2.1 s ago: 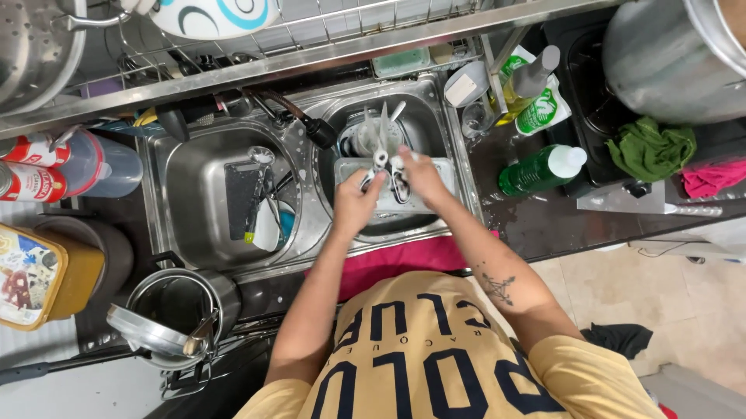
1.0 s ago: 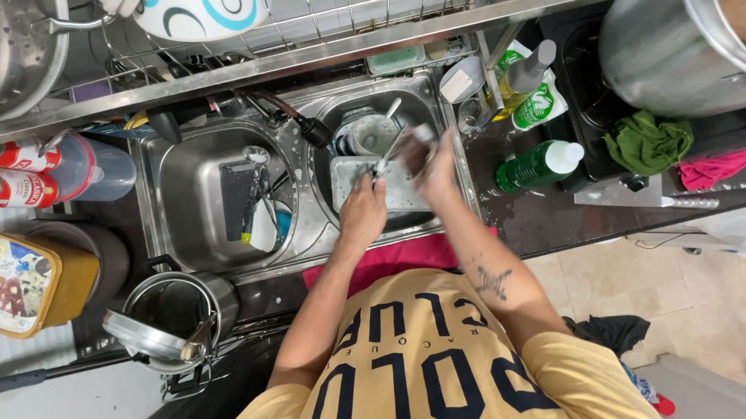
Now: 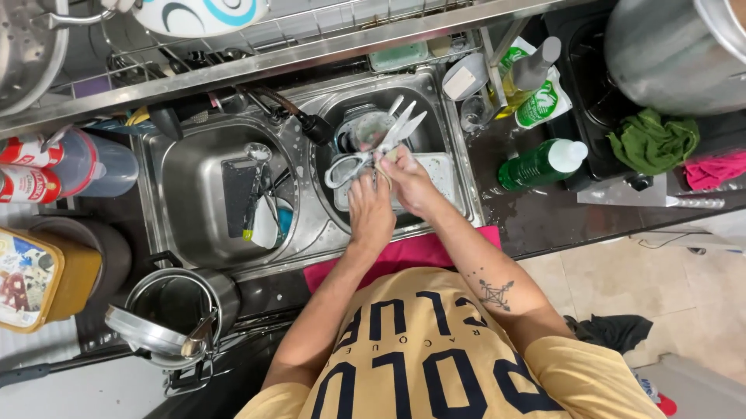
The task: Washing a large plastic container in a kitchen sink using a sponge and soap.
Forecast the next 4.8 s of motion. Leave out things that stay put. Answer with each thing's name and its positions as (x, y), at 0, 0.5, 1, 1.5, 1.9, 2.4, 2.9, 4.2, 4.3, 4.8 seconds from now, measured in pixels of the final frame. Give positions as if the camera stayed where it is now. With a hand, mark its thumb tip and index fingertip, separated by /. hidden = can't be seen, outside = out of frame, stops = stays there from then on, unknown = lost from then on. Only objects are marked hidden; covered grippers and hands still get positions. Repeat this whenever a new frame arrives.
kitchen scissors: (378, 154) (377, 179) (356, 173) (357, 175) (357, 174) (373, 195) (358, 194) (378, 195) (360, 190) (331, 182)
yellow and brown sponge: (385, 166) (391, 168) (410, 151) (375, 182) (370, 183) (396, 179) (381, 192) (424, 128) (411, 148) (365, 188)
left hand: (384, 198)/(381, 164) (397, 193)/(383, 176) (343, 164)/(363, 167) (338, 159)/(363, 159) (329, 159)/(353, 155) (376, 171)/(389, 192) (370, 213)/(379, 207) (372, 210)/(373, 195) (364, 204)/(363, 192) (348, 194)/(339, 180)
right hand: (384, 163)/(382, 145) (373, 156)/(392, 178) (397, 153)/(398, 149) (370, 182)/(370, 182) (370, 188)/(367, 188) (396, 176)/(392, 173) (385, 187)/(380, 187) (414, 121)/(412, 121) (406, 144)/(404, 144) (356, 189)/(373, 192)

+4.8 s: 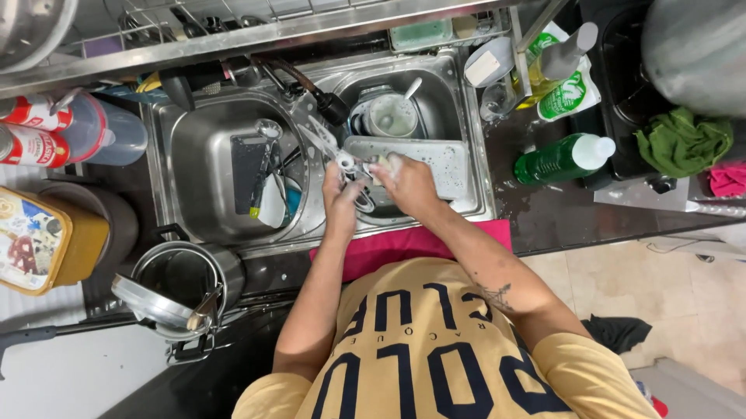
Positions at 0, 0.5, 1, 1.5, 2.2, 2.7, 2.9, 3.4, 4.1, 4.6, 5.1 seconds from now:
kitchen scissors: (345, 162) (306, 177) (357, 180) (403, 173) (258, 198) (266, 196) stops
yellow and brown sponge: (380, 170) (369, 167) (379, 164) (407, 156) (471, 159) (467, 181) (469, 179) (461, 148) (456, 153) (454, 165) (455, 165)
left hand: (363, 175)/(354, 160) (304, 159)/(314, 151) (381, 178)/(375, 166) (404, 199)/(401, 177) (265, 207)/(263, 209) (322, 173)/(313, 166) (350, 160)/(346, 166) (340, 174)/(338, 178) (392, 169)/(385, 138) (414, 170)/(399, 150) (396, 185)/(389, 179)
right hand: (371, 170)/(388, 175) (364, 150)/(362, 169) (381, 139)/(383, 162) (435, 122)/(407, 144) (463, 154)/(470, 158) (461, 180)/(466, 177) (464, 175)/(468, 174) (454, 153)/(455, 145) (447, 157)/(452, 153) (446, 162)/(455, 156) (452, 162)/(453, 154)

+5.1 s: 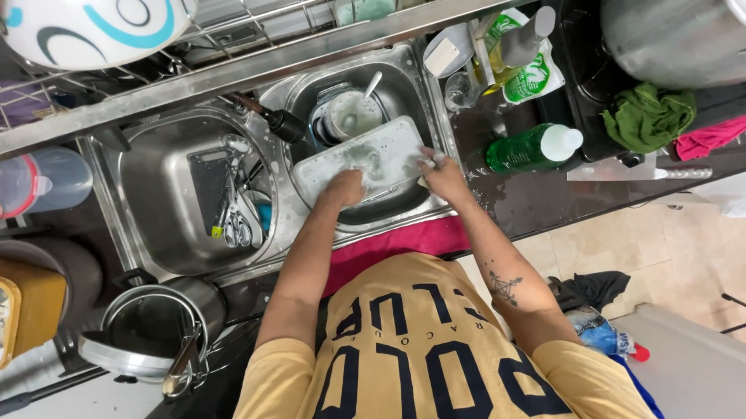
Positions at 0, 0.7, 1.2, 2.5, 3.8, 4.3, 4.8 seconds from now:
yellow and brown sponge: (424, 163) hidden hidden (382, 122) (345, 174) (350, 174) (389, 147)
white rice paddle: hidden (335, 129) (303, 127) (364, 159) (343, 132) (303, 149) (369, 159)
left hand: (367, 188)/(359, 182) (321, 148)/(325, 146) (298, 149)/(299, 154) (345, 190)/(356, 185) (308, 163)/(328, 161) (309, 147)/(334, 152) (373, 173)/(358, 152)
right hand: (421, 161)/(421, 151) outside (367, 4)/(371, 6) (376, 121)/(375, 104) (351, 154)/(356, 155) (351, 174)/(353, 190) (386, 126)/(378, 141)

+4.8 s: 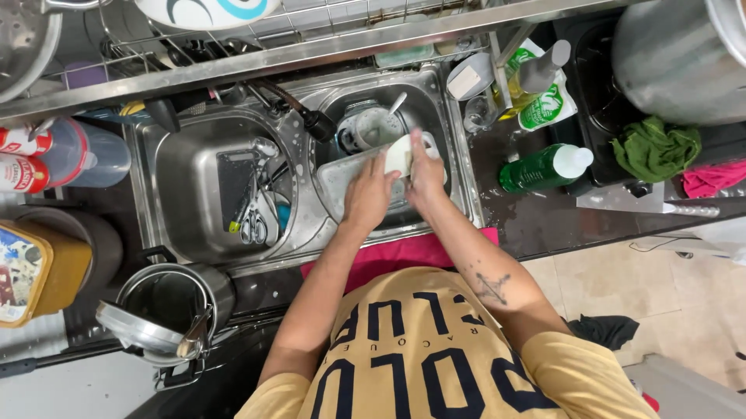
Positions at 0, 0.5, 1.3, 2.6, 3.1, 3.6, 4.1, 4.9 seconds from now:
yellow and brown sponge: (415, 151) (386, 158) (424, 135) (405, 27) (395, 77) (383, 136) (394, 134) (405, 120)
white rice paddle: (395, 161) (381, 181) (394, 170) (331, 134) (358, 120) (378, 146) (380, 167) (384, 156)
left hand: (398, 174)/(386, 154) (375, 200)/(382, 200) (380, 198)/(382, 198) (332, 139)/(343, 139) (360, 141)/(363, 139) (375, 170)/(379, 160) (376, 190)/(378, 172) (377, 178)/(372, 191)
right hand: (415, 131)/(405, 146) (367, 161)/(382, 159) (439, 116)/(417, 131) (388, 7)/(417, 11) (385, 58)/(379, 51) (372, 157)/(377, 124) (378, 141)/(385, 105) (399, 97)/(388, 131)

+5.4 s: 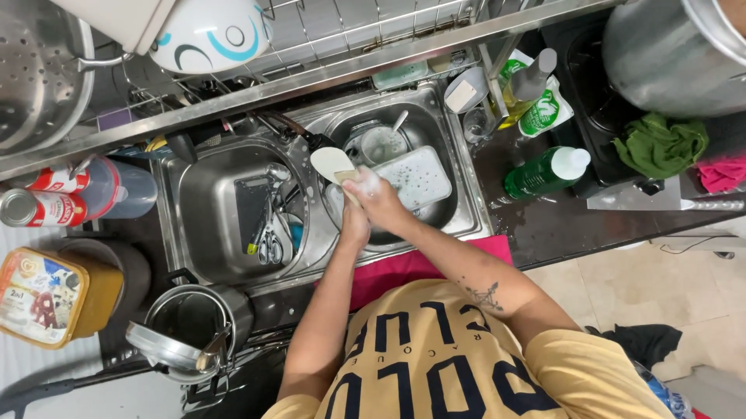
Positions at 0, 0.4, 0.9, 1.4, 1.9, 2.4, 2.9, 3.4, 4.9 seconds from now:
yellow and brown sponge: (350, 178) (355, 186) (370, 184) (360, 195) (375, 190) (403, 167) (378, 189) (380, 194) (330, 229)
white rice paddle: (338, 171) (333, 174) (346, 173) (323, 197) (325, 188) (350, 170) (371, 209) (372, 211) (290, 199)
left hand: (357, 179)/(360, 177) (315, 162)/(316, 151) (342, 164)/(340, 157) (280, 190)/(317, 189) (324, 168)/(358, 163) (320, 168)/(371, 169) (337, 189)/(391, 205) (338, 188)/(392, 211) (273, 190)/(290, 177)
right hand: (338, 183)/(346, 175) (346, 191)/(358, 198) (364, 189)/(368, 187) (354, 206)/(351, 191) (368, 188)/(368, 187) (418, 156)/(412, 148) (367, 197)/(361, 163) (375, 199)/(363, 166) (327, 240)/(335, 239)

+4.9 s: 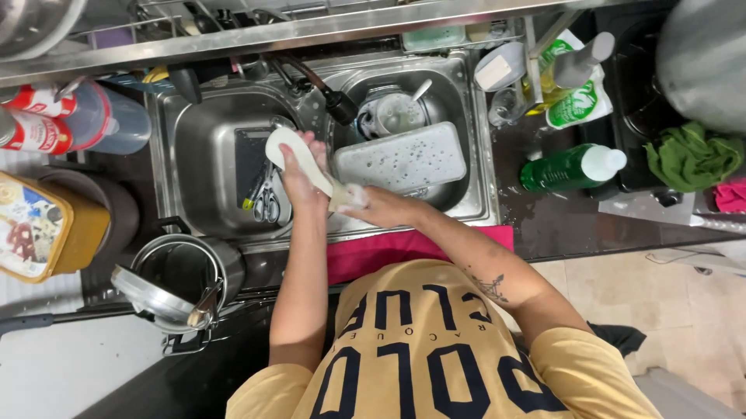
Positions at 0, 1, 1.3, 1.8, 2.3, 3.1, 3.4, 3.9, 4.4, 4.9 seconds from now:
yellow and brown sponge: (344, 198) (447, 165) (461, 171) (473, 130) (438, 25) (430, 122) (405, 167) (411, 147) (437, 139) (430, 151)
white rice paddle: (300, 158) (246, 144) stops
slim metal utensil: hidden hidden hidden hidden (347, 136) (358, 136) (404, 150) (402, 160) (393, 152) (400, 167)
left hand: (284, 146)/(303, 134) (356, 171)/(352, 160) (384, 186)/(381, 176) (393, 162)/(384, 162) (345, 152)/(341, 162) (359, 159)/(356, 159) (395, 184)/(391, 172) (394, 183)/(386, 184) (384, 180)/(380, 176) (397, 186)/(386, 178)
right hand: (340, 210)/(347, 209) (446, 161)/(447, 180) (458, 165)/(458, 184) (464, 125)/(470, 125) (434, 20)/(439, 14) (443, 115)/(424, 115) (400, 156)/(393, 157) (410, 149)/(410, 153) (436, 132)/(433, 135) (418, 147)/(427, 144)

